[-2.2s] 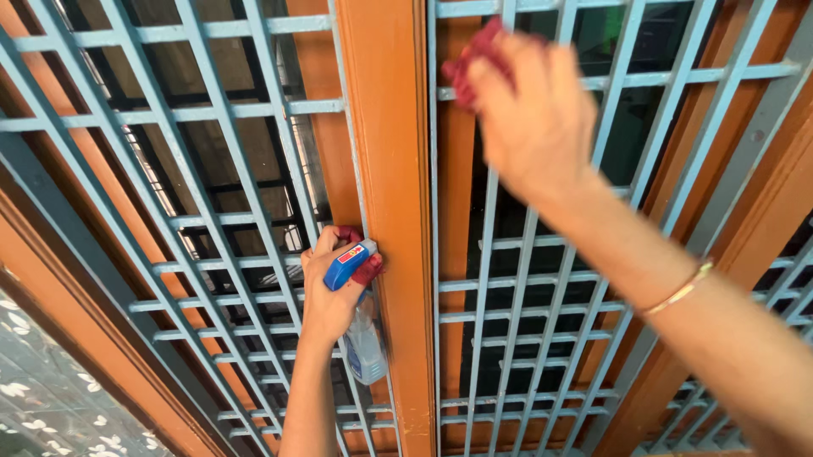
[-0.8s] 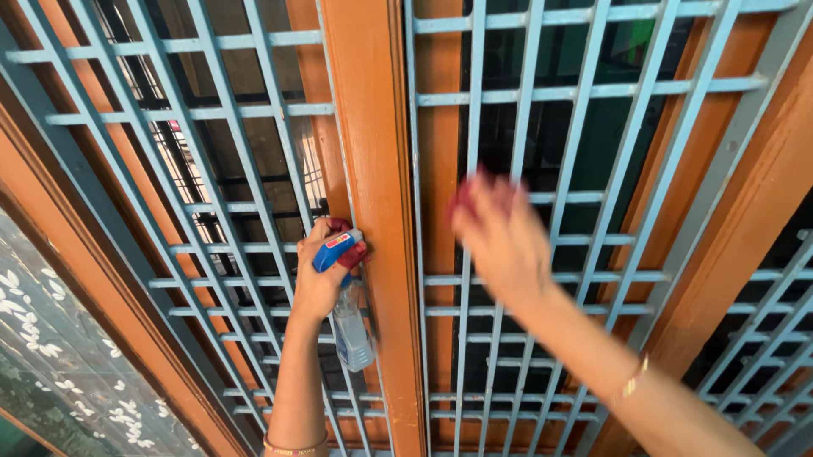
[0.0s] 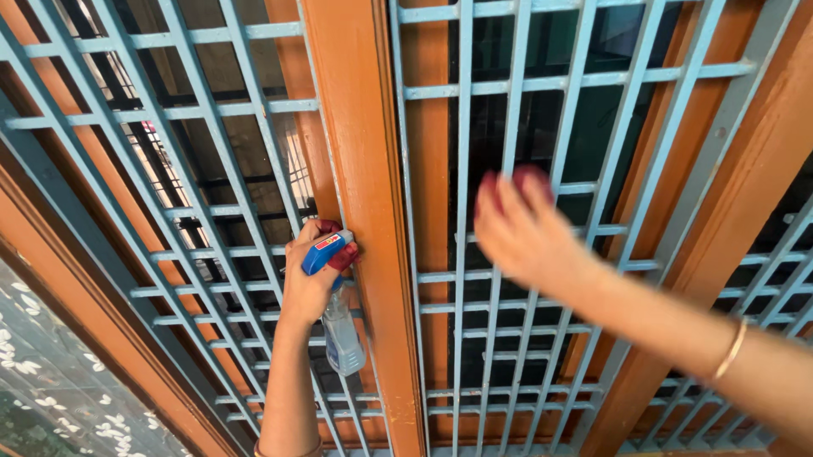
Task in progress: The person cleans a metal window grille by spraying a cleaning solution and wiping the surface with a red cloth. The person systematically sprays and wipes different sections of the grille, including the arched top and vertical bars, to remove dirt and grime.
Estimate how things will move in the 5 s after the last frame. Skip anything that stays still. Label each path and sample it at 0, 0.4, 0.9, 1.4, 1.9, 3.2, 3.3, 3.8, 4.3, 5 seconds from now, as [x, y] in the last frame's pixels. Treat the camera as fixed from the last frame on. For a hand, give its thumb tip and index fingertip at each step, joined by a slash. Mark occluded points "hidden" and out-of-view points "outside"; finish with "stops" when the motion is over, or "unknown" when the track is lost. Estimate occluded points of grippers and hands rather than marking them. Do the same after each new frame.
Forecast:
clear spray bottle with blue nozzle: [337, 316] [333, 313] [332, 312] [335, 313] [350, 321] [449, 329] [447, 329] [449, 332] [450, 329] [459, 328]
red cloth: [514, 194] [510, 222] [500, 258] [453, 222] [527, 106] [539, 237] [534, 271] [586, 231] [615, 131] [612, 206]
left hand: [353, 249]/[355, 251] [352, 249]/[352, 246] [353, 249]/[352, 250] [353, 252]/[351, 248] [366, 253]/[352, 243] [492, 268]/[488, 274] [489, 270]/[487, 272] [490, 271]/[488, 275] [493, 273]/[485, 280] [496, 273]/[488, 272]
right hand: [490, 228]/[477, 208] [487, 249]/[473, 215] [486, 281]/[473, 265] [444, 256]/[426, 236] [537, 138]/[519, 129] [545, 268]/[531, 256] [520, 293]/[515, 284] [580, 239]/[564, 233] [611, 150]/[593, 145] [615, 193]/[631, 175]

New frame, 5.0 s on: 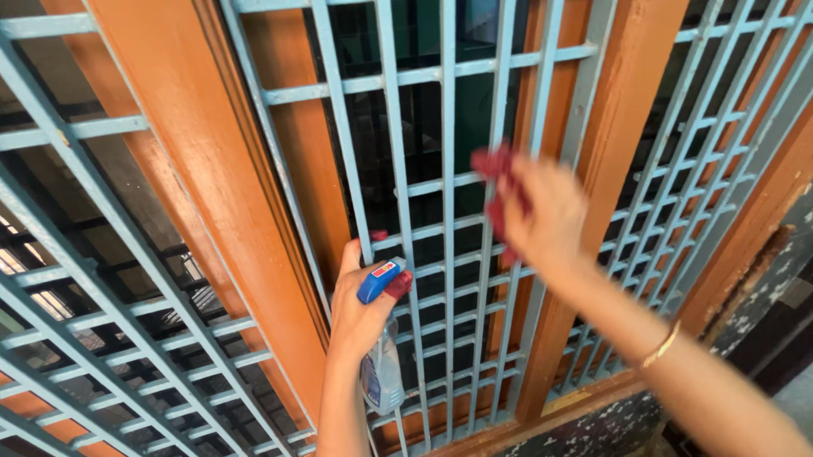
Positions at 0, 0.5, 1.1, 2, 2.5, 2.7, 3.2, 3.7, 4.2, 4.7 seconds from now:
clear spray bottle with blue nozzle: [380, 348] [382, 349] [383, 346] [371, 344] [372, 347] [375, 348] [384, 347] [338, 282] [324, 258] [302, 262]
red cloth: [503, 193] [514, 104] [563, 73] [559, 218] [561, 232] [594, 111] [527, 144] outside outside [537, 77]
left hand: [407, 281]/[400, 280] [408, 282]/[402, 283] [411, 280]/[402, 282] [405, 283]/[396, 293] [407, 283]/[398, 295] [408, 282]/[398, 293] [413, 275]/[402, 291] [374, 181]/[349, 169] [366, 141]/[346, 140] [350, 133]/[341, 148]
right hand: [504, 179]/[515, 160] [529, 111]/[523, 90] [574, 97]/[566, 88] [561, 230]/[537, 218] [560, 250]/[539, 230] [614, 131]/[573, 116] [528, 162]/[519, 145] outside outside [530, 82]/[533, 54]

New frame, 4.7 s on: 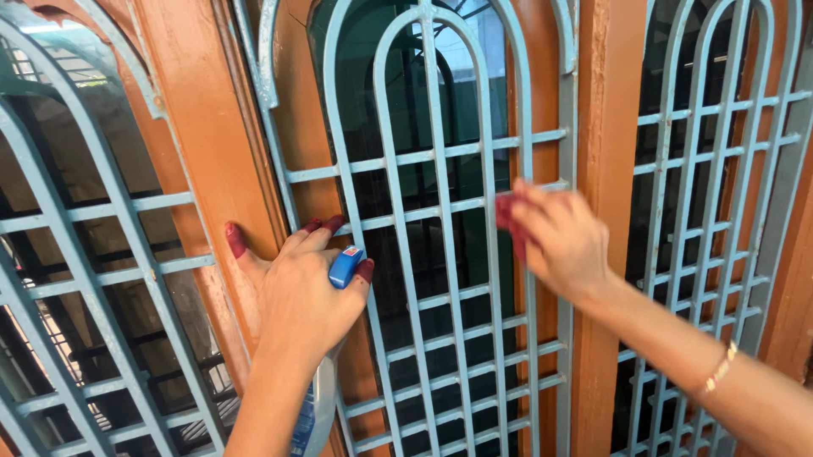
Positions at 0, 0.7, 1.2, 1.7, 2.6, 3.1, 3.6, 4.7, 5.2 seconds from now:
red cloth: [513, 216] [473, 166] [479, 147] [477, 128] [468, 52] [408, 44] [384, 5] [313, 81] [363, 78]
left hand: [365, 264]/[358, 275] [364, 267]/[359, 276] [362, 270]/[357, 276] [364, 271]/[355, 279] [367, 272]/[354, 283] [363, 276]/[356, 281] [365, 280]/[351, 284] [365, 289]/[354, 287] [362, 281]/[354, 283]
right hand: [509, 219]/[507, 201] [473, 177]/[465, 164] [482, 162]/[466, 139] [472, 129]/[476, 95] [474, 70]/[473, 14] [356, 77]/[358, 25] [370, 40]/[367, 20] [306, 133]/[305, 107] [299, 170]/[315, 148]

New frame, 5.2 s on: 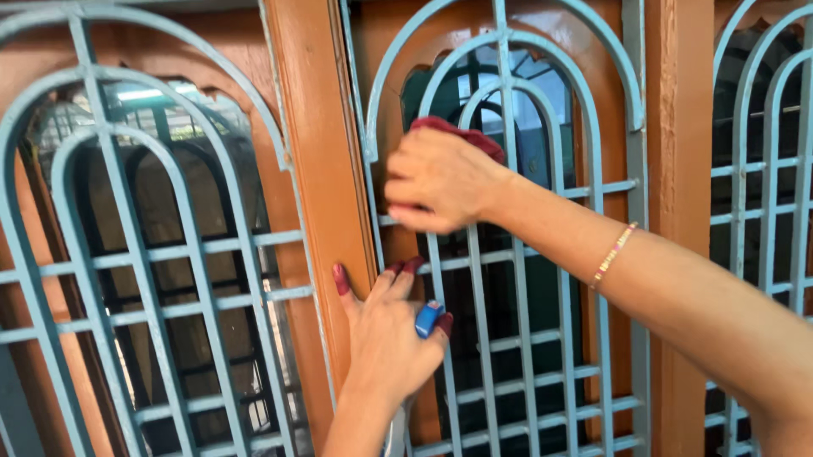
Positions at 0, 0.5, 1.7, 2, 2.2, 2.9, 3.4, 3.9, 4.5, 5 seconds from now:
clear spray bottle with blue nozzle: [400, 411] [400, 421] [346, 456] [380, 433] [395, 421] [420, 394] [415, 399] [408, 390] [413, 389] [415, 385]
red cloth: [455, 143] [446, 188] [463, 264] [431, 199] [461, 279] [510, 208] [474, 161] [408, 76] [374, 91] [558, 23]
left hand: [446, 323]/[436, 324] [448, 340]/[438, 332] [397, 357]/[390, 353] [429, 337]/[416, 332] [438, 319]/[428, 314] [453, 290]/[437, 276] [449, 308]/[447, 301] [445, 315]/[436, 316] [448, 316]/[441, 309] [447, 319]/[440, 317]
right hand: [395, 220]/[409, 201] [388, 220]/[393, 205] [440, 294]/[432, 294] [429, 203]/[424, 184] [433, 287]/[433, 285] [523, 183]/[522, 182] [458, 130]/[462, 108] [420, 54]/[399, 4] [389, 97]/[374, 73] [553, 36]/[560, 12]

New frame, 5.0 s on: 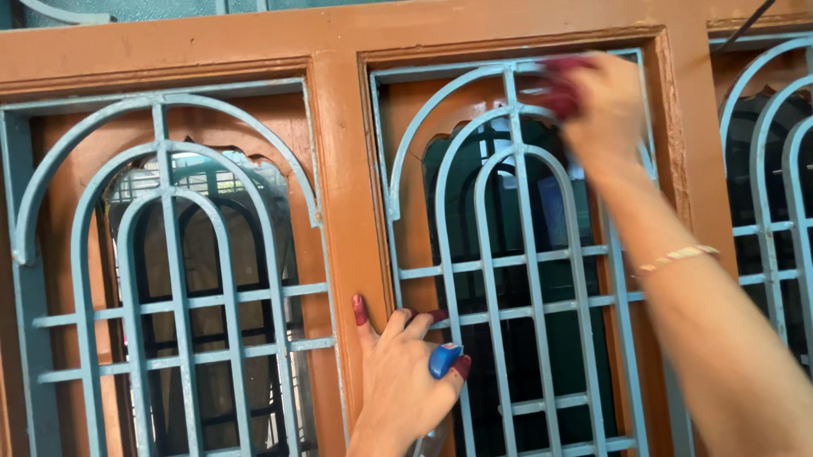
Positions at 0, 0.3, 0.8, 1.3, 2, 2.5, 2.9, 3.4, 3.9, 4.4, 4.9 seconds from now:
clear spray bottle with blue nozzle: [429, 435] [437, 422] [437, 432] [433, 436] [430, 438] [431, 441] [425, 448] outside outside outside outside
red cloth: [563, 89] [536, 87] [562, 91] [593, 87] [543, 106] [584, 142] [598, 164] [520, 139] [538, 144] [427, 184] [449, 140]
left hand: [461, 367]/[455, 364] [468, 361]/[460, 356] [468, 357]/[460, 354] [467, 362]/[461, 359] [466, 363]/[454, 363] [466, 363]/[457, 363] [464, 369]/[449, 365] [463, 369]/[449, 365] [463, 371]/[442, 370] [463, 372]/[445, 372] [458, 376]/[438, 380]
right hand: [559, 100]/[564, 80] [564, 95]/[551, 64] [580, 102]/[570, 55] [603, 104]/[595, 63] [532, 124]/[541, 80] [565, 148]/[585, 107] [576, 167]/[602, 130] [517, 156]/[532, 118] [529, 158]/[538, 124] [429, 220]/[434, 185] [431, 148]/[444, 134]

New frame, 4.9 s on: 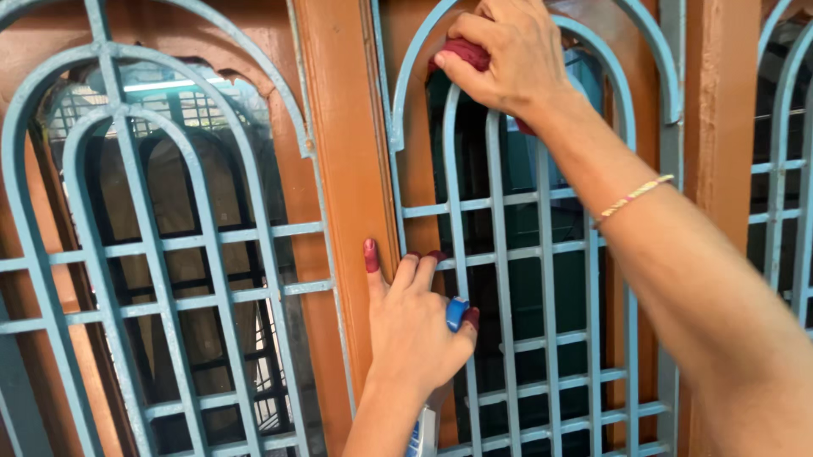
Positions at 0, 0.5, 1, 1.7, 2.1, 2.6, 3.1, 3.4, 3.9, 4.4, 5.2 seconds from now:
clear spray bottle with blue nozzle: [429, 406] [427, 409] [429, 417] [428, 413] [430, 416] [434, 414] [435, 413] [434, 410] [438, 410] [532, 355] [667, 149]
red cloth: [469, 56] [457, 50] [464, 149] [499, 165] [497, 106] [527, 93] [535, 203] [535, 217] [627, 164] [686, 158] [743, 74]
left hand: [474, 319]/[451, 323] [472, 317]/[448, 313] [472, 319]/[450, 318] [472, 316]/[450, 316] [473, 318]/[451, 317] [478, 318]/[457, 317] [479, 318]/[459, 317] [479, 317]/[460, 314] [480, 316]/[463, 313] [568, 238]/[543, 247] [709, 6]/[672, 36]
right hand: [447, 66]/[462, 49] [438, 63]/[444, 45] [444, 219]/[449, 189] [481, 212]/[475, 186] [486, 134]/[506, 102] [506, 98]/[530, 74] [534, 203]/[541, 196] [520, 229]/[539, 207] [605, 162]/[632, 141] [676, 161]/[709, 139] [695, 103]/[779, 50]

